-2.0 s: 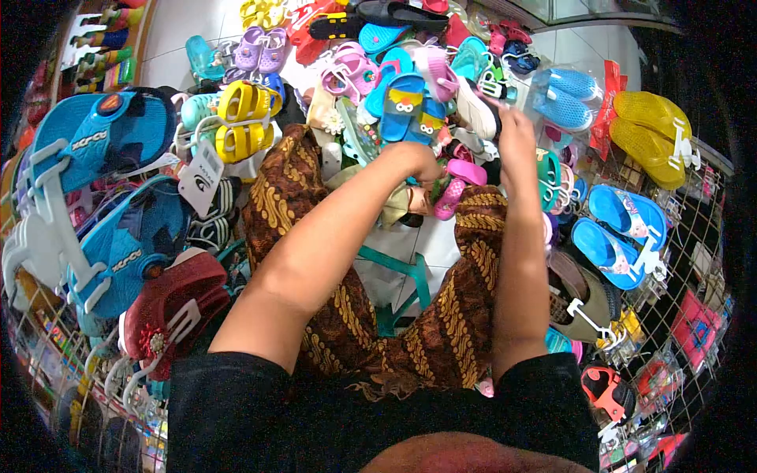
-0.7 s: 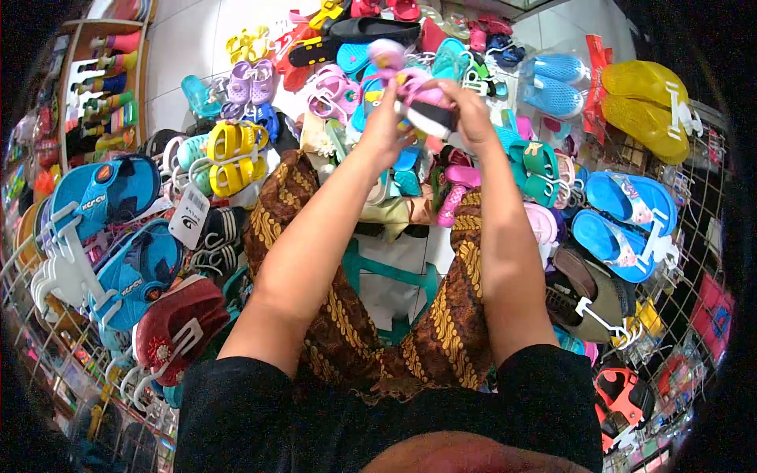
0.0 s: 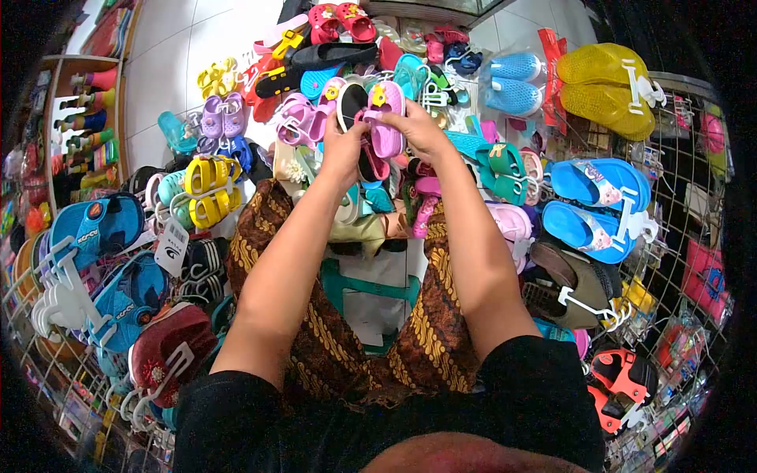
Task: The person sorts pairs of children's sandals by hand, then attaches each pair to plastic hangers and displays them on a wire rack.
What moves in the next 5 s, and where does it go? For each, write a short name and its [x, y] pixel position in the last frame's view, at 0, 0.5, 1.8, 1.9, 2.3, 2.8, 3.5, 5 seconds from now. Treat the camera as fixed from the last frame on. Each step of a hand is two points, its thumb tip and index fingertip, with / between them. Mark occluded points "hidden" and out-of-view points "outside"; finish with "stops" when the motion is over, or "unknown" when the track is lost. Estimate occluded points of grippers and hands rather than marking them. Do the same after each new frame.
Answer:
pink child's sandal with yellow duck: [387, 118] [389, 109] [425, 119] [426, 121] [427, 113] [440, 104] [429, 97] [423, 96]
pink child's sandal with yellow duck: [348, 104] [350, 106] [360, 116] [370, 137] [381, 165] [376, 131] [354, 98] [343, 94]
left hand: [369, 123]/[356, 106] [369, 124]/[360, 109] [344, 102]/[364, 110] [363, 103]/[384, 111] [383, 141]/[395, 153] [372, 120]/[381, 118] [371, 106]/[343, 90] [378, 112]/[335, 95]
right hand: [378, 116]/[377, 100] [386, 103]/[384, 91] [441, 103]/[392, 90] [446, 108]/[389, 94] [427, 99]/[412, 96] [446, 87]/[432, 86] [439, 79]/[428, 74] [419, 97]/[426, 73]

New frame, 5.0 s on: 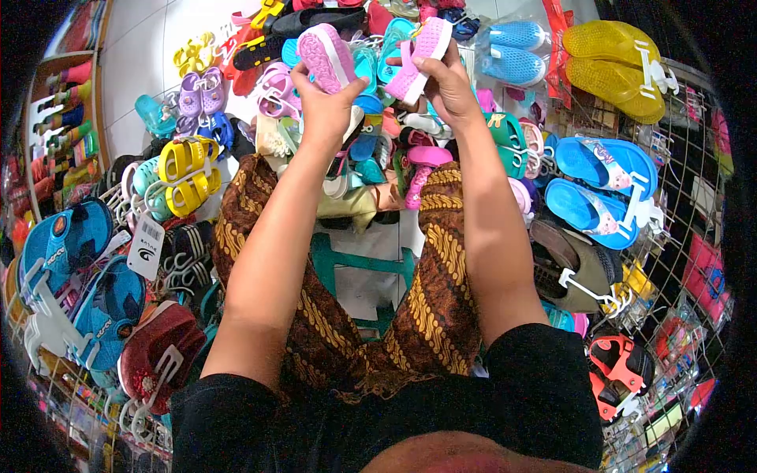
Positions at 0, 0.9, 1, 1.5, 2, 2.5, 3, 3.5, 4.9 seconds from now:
pink child's sandal with yellow duck: [419, 60] [430, 46] [431, 46] [417, 50] [391, 68] [388, 73] [377, 78] [330, 77] [365, 91]
pink child's sandal with yellow duck: [326, 59] [362, 65] [370, 77] [344, 68] [358, 101] [380, 112] [387, 116] [350, 104] [395, 94]
white plastic sandal hanger: hidden hidden hidden hidden hidden hidden hidden [467, 79] [383, 91]
left hand: [367, 78]/[317, 61] [384, 81]/[339, 46] [383, 89]/[357, 53] [367, 71]/[335, 57] [349, 73]/[360, 84] [382, 91]/[369, 78] [376, 85]/[384, 90] [335, 81]/[344, 83] [369, 92]/[392, 84]
right hand: [415, 60]/[423, 35] [394, 59]/[451, 38] [393, 61]/[451, 36] [385, 65]/[432, 30] [376, 92]/[393, 53] [400, 66]/[389, 46] [400, 72]/[383, 51] [459, 90]/[458, 92] [395, 121]/[391, 115]

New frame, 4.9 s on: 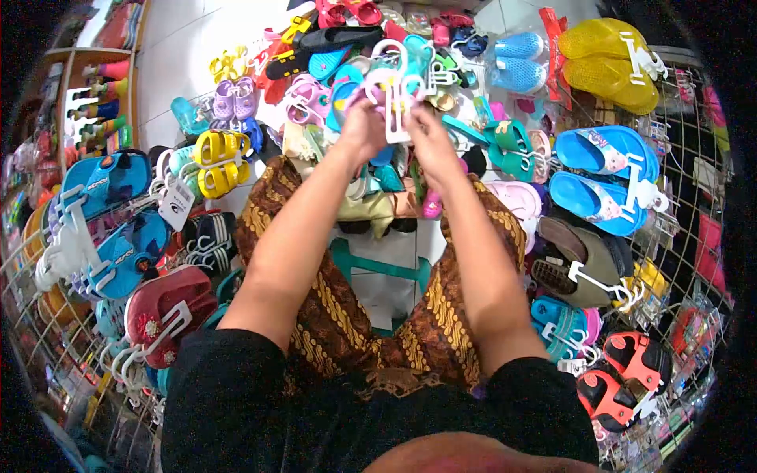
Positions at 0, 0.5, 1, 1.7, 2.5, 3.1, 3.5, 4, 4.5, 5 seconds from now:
pink child's sandal with yellow duck: [378, 92] [385, 87] [393, 89] [381, 117] [326, 84] [337, 83] [329, 82] [341, 83] [348, 84] [359, 84]
pink child's sandal with yellow duck: [405, 95] [411, 85] [421, 92] [421, 133] [359, 72] [367, 73] [361, 71] [372, 71] [377, 70] [388, 70]
white plastic sandal hanger: [394, 92] [398, 73] [407, 70] [420, 73] [370, 88] [380, 81] [375, 83] [381, 85] [379, 94] [383, 93]
left hand: [382, 93]/[402, 87] [398, 88]/[417, 97] [402, 91]/[416, 98] [357, 75]/[404, 70] [284, 63]/[332, 46] [299, 59]/[342, 42] [290, 59]/[332, 40] [305, 57]/[350, 41] [316, 57]/[353, 40] [333, 63]/[363, 41]
right hand: [404, 117]/[401, 113] [411, 91]/[410, 89] [421, 87]/[422, 87] [433, 76]/[418, 75] [386, 106]/[393, 92] [386, 97]/[396, 87] [381, 101]/[392, 96] [383, 99]/[397, 93] [385, 93]/[389, 95] [393, 90]/[400, 94]

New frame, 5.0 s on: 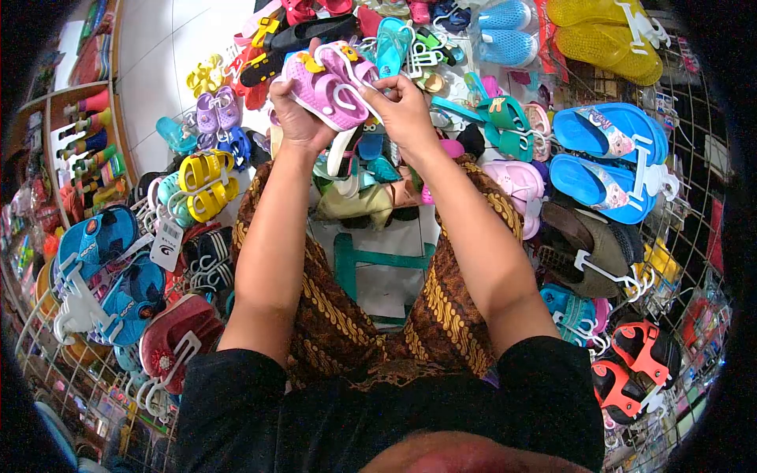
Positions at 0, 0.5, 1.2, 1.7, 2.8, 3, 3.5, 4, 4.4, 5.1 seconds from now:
pink child's sandal with yellow duck: [322, 92] [331, 97] [359, 109] [326, 95] [319, 100] [336, 97] [354, 105] [361, 107] [441, 258] [554, 431]
pink child's sandal with yellow duck: [351, 71] [360, 70] [389, 82] [354, 64] [343, 65] [355, 61] [357, 70] [369, 70] [500, 231] [555, 431]
white plastic sandal hanger: [352, 95] [342, 79] [368, 89] [334, 71] [318, 72] [332, 72] [342, 85] [348, 86] [462, 225] [568, 427]
left hand: [286, 78]/[321, 42] [283, 70]/[326, 50] [320, 73]/[359, 56] [278, 68]/[324, 46] [271, 67]/[308, 41] [293, 62]/[324, 53] [318, 73]/[330, 76] [336, 76]/[326, 71] [485, 238]/[471, 199] [530, 439]/[547, 423]
right hand: [362, 90]/[372, 92] [368, 84]/[378, 75] [456, 76]/[416, 80] [385, 75]/[382, 56] [359, 99]/[367, 62] [371, 88]/[378, 51] [374, 92]/[385, 60] [384, 98]/[399, 64] [469, 277]/[486, 219] [530, 445]/[558, 427]

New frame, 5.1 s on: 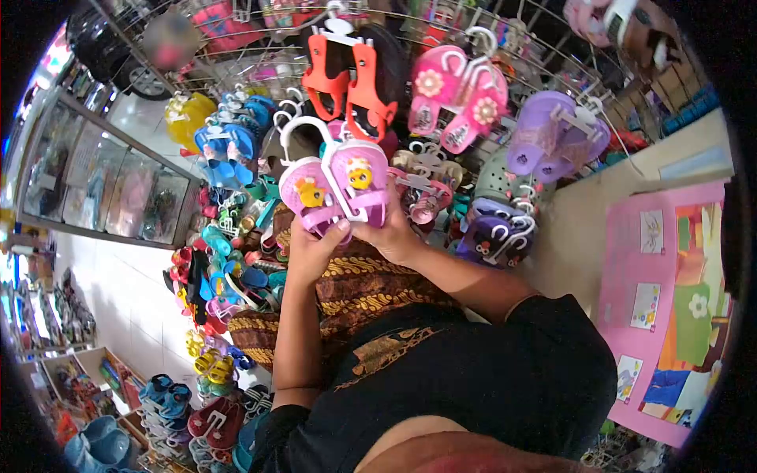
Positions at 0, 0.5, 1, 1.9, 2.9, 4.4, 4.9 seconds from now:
pink child's sandal with yellow duck: [312, 197] [411, 175] [405, 172] [252, 73] [253, 92] [244, 74] [250, 89]
pink child's sandal with yellow duck: [360, 183] [473, 182] [470, 185] [283, 63] [283, 81] [272, 58] [281, 78]
white plastic sandal hanger: [330, 171] [454, 159] [443, 148] [261, 55] [260, 70] [254, 55] [261, 68]
left hand: [347, 224]/[337, 201] [444, 216]/[433, 184] [429, 213]/[422, 179] [204, 54]/[191, 35] [173, 41]/[185, 36] [195, 19]/[208, 19] [208, 29]/[212, 28]
right hand: [349, 225]/[362, 178] [427, 220]/[439, 183] [417, 215]/[429, 185] [260, 93]/[282, 75] [262, 110]/[284, 90] [254, 78]/[274, 65] [261, 100]/[282, 84]

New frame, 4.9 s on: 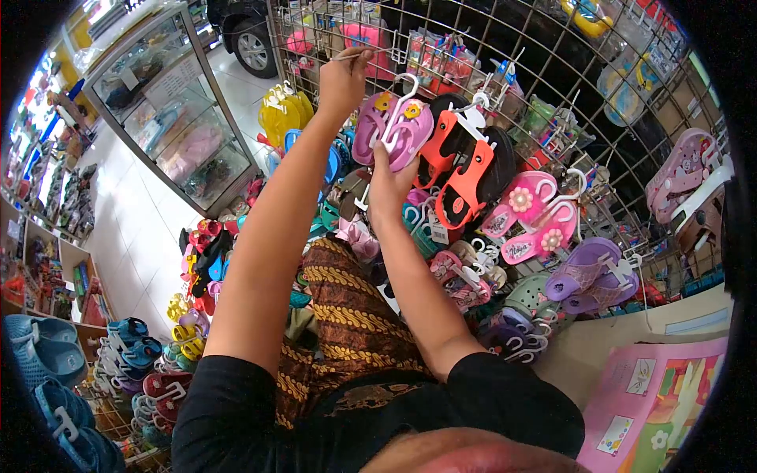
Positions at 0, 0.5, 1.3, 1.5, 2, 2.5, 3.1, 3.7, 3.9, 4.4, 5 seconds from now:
pink child's sandal with yellow duck: [373, 128] [382, 83] [375, 91] stops
pink child's sandal with yellow duck: [407, 135] [412, 89] [393, 99] stops
white plastic sandal hanger: [394, 116] [397, 69] [385, 86] stops
green and black sandal: hidden hidden hidden hidden [267, 219] [267, 219] [273, 218] [240, 241] [244, 261] [216, 239] [236, 247]
green and black sandal: hidden hidden hidden hidden hidden [272, 211] [276, 212] [238, 237] [243, 251] [238, 228] [238, 236]
white plastic sandal hanger: hidden hidden hidden hidden [267, 224] [267, 224] [267, 224] [218, 244] [228, 261] [211, 257] [226, 262]
left hand: [369, 52]/[370, 53] [365, 55]/[366, 53] [330, 122]/[329, 112] [301, 195]/[308, 194] [263, 298]/[259, 306] [252, 276]/[254, 284] [250, 274]/[250, 279] [218, 259]/[235, 265] [225, 261]/[236, 259] [208, 253]/[214, 243] [223, 255]/[230, 248]
right hand: [382, 145]/[403, 140] [386, 105]/[413, 106] [356, 169]/[367, 158] [317, 205]/[317, 204] [302, 263]/[308, 253] [274, 243]/[278, 237] [282, 220]/[286, 215] [249, 231]/[257, 229] [256, 241]/[257, 242] [237, 209]/[240, 215] [233, 226]/[235, 229]

